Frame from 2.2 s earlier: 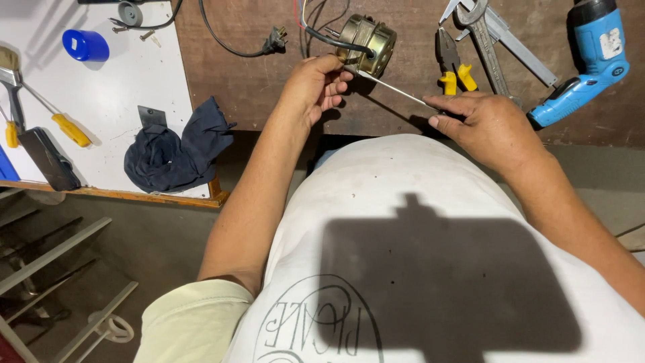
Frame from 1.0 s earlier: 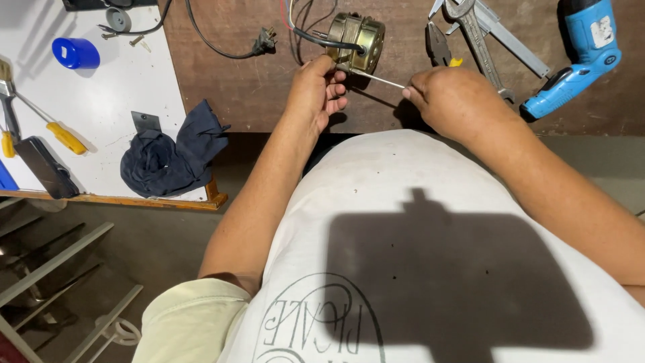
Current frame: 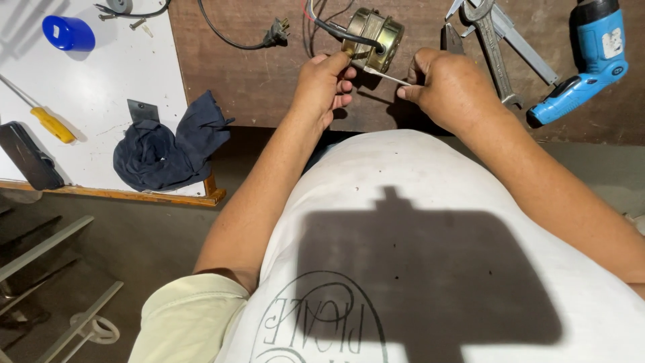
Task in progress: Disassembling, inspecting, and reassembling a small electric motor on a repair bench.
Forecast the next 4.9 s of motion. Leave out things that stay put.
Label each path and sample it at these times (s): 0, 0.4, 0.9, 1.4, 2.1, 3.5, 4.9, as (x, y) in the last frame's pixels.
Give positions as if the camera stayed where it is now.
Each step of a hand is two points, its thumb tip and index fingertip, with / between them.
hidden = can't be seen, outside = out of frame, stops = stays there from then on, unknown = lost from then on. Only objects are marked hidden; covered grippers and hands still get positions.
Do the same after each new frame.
small brass-colored electric motor: (373, 39) (372, 35) (373, 33) (377, 34) (382, 27) stops
red-handled screwdriver: (405, 84) (404, 78) (403, 78) (418, 69) (407, 44) (414, 34) (412, 79)
left hand: (348, 55)/(346, 62) (345, 55)/(348, 60) (326, 43)/(351, 56) (355, 53)/(357, 41) (360, 46)/(353, 31) (360, 48)/(363, 20) (355, 51)/(349, 43)
right hand: (402, 94)/(428, 87) (407, 86)/(426, 103) (408, 86)/(410, 93) (410, 75)/(432, 91) (380, 57)/(404, 3) (386, 53)/(411, 1) (413, 90)/(415, 77)

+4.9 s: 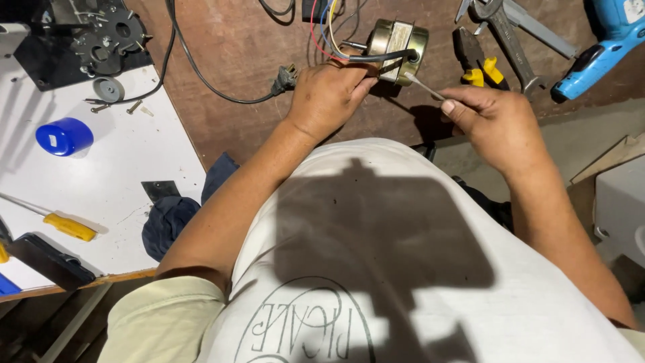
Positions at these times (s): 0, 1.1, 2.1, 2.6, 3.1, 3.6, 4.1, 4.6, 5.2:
red-handled screwdriver: (439, 96) (442, 92) (441, 90) (550, 115) (541, 112) (541, 112) (545, 127) (539, 108) (435, 95)
right hand: (444, 108)/(440, 93) (453, 98)/(449, 102) (446, 97)/(454, 95) (434, 86)/(454, 98) (427, 94)/(451, 86) (422, 94)/(454, 80) (423, 86)/(444, 96) (416, 94)/(432, 82) (414, 90)/(422, 83)

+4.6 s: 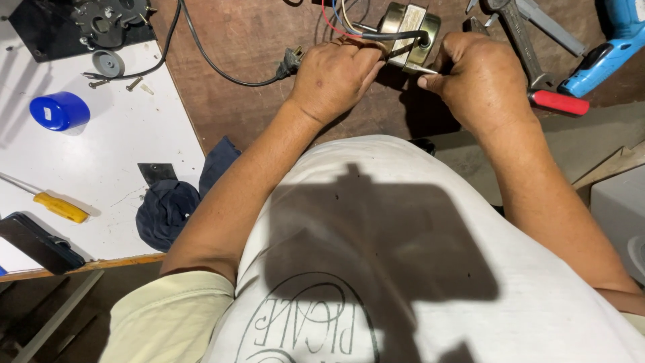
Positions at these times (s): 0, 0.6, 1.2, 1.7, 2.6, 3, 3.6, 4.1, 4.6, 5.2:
small brass-colored electric motor: (410, 35) (406, 43) (398, 48) stops
red-handled screwdriver: (549, 100) (444, 85) (452, 110) (450, 122) (466, 131) (413, 133) (399, 170) (388, 198) (458, 138) (431, 97)
long thin motor bolt: hidden hidden (419, 93) (401, 113) (415, 135) (376, 143) hidden hidden (94, 121) (94, 121)
left hand: (381, 58)/(371, 57) (376, 76)/(376, 70) (371, 87)/(371, 77) (388, 127)/(386, 115) (431, 160)/(425, 150) (380, 174)/(379, 147) (209, 132)/(209, 143) (232, 142)/(240, 136) (353, 86)/(355, 82) (366, 75)/(370, 75)
right hand: (424, 83)/(441, 72) (423, 78)/(431, 71) (433, 98)/(442, 93) (414, 116)/(422, 107) (437, 135)/(452, 148) (387, 144)/(401, 147) (290, 178)/(294, 165) (336, 143)/(333, 137) (446, 143)/(437, 146) (395, 80)/(423, 16)

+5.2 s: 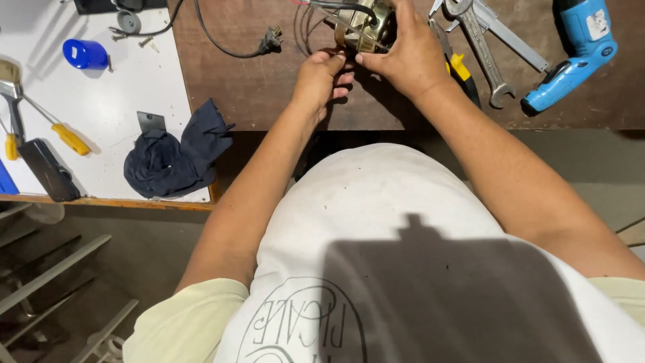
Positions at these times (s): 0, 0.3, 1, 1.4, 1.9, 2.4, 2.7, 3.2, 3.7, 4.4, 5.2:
small brass-colored electric motor: (365, 25) (354, 52) (357, 51) (358, 50) (359, 48) (356, 46) (360, 48) stops
red-handled screwdriver: (393, 79) (380, 55) (404, 104) (404, 111) (400, 109) (407, 98) (386, 90) (389, 84) (378, 84) (406, 98) (399, 79)
left hand: (342, 56)/(346, 57) (337, 76)/(340, 75) (337, 62)/(333, 70) (337, 60)/(333, 71) (337, 57)/(340, 62) (336, 60)/(337, 67) (342, 65)/(345, 71) (341, 61)/(344, 69) (342, 61)/(345, 71) (338, 65)/(341, 71) (333, 69)/(337, 62)
right hand: (360, 58)/outside (360, 56)/(374, 48) (411, 111)/(404, 118) (409, 116)/(400, 124) (404, 115)/(397, 122) (412, 107)/(409, 97) (391, 94)/(405, 108) (386, 93)/(410, 88) (375, 92)/(393, 85) (396, 75)/(406, 77) (380, 85)/(396, 90)

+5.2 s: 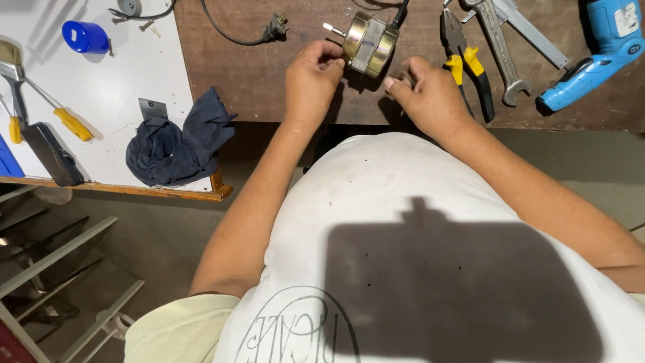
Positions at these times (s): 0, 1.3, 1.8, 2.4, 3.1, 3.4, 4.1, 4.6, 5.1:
red-handled screwdriver: (408, 77) (399, 63) (402, 62) (404, 62) (402, 61) (402, 61) (402, 61) (402, 60) (436, 116)
left hand: (340, 64)/(344, 58) (354, 52)/(356, 37) (349, 51)/(353, 41) (347, 56)/(354, 45) (344, 54)/(359, 40) (352, 53)/(353, 42) (345, 56)/(352, 49) (352, 53)/(353, 47) (353, 63)/(354, 55)
right hand: (388, 82)/(404, 88) (377, 72)/(402, 17) (378, 72)/(402, 17) (380, 71)/(404, 17) (380, 71)/(404, 15) (380, 71)/(403, 16) (379, 71)/(402, 17) (380, 71)/(403, 16) (433, 43)/(421, 61)

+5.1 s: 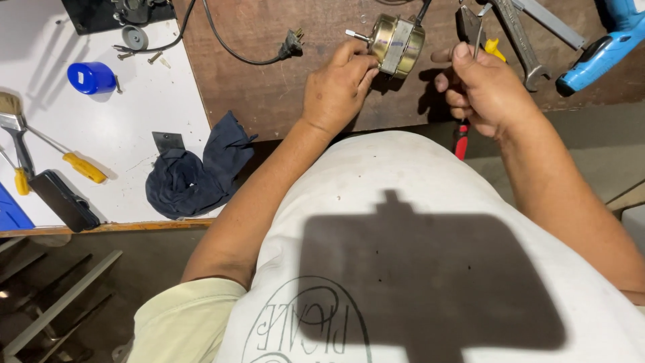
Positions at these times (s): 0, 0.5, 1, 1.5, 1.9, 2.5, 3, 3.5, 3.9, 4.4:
red-handled screwdriver: (467, 113) (454, 127) (412, 100) (410, 88) (410, 84) (410, 81) (501, 102) (415, 75) (407, 81) (404, 78)
left hand: (375, 71)/(374, 63) (373, 63)/(369, 79) (371, 65)/(367, 72) stops
right hand: (458, 43)/(443, 61) (459, 68)/(443, 94) (417, 105)/(406, 98) (415, 93)/(412, 104) (415, 88)/(413, 101) (408, 88)/(422, 81) (403, 87)/(418, 78) (412, 78)/(419, 97) (410, 87)/(413, 107) (408, 82)/(416, 104)

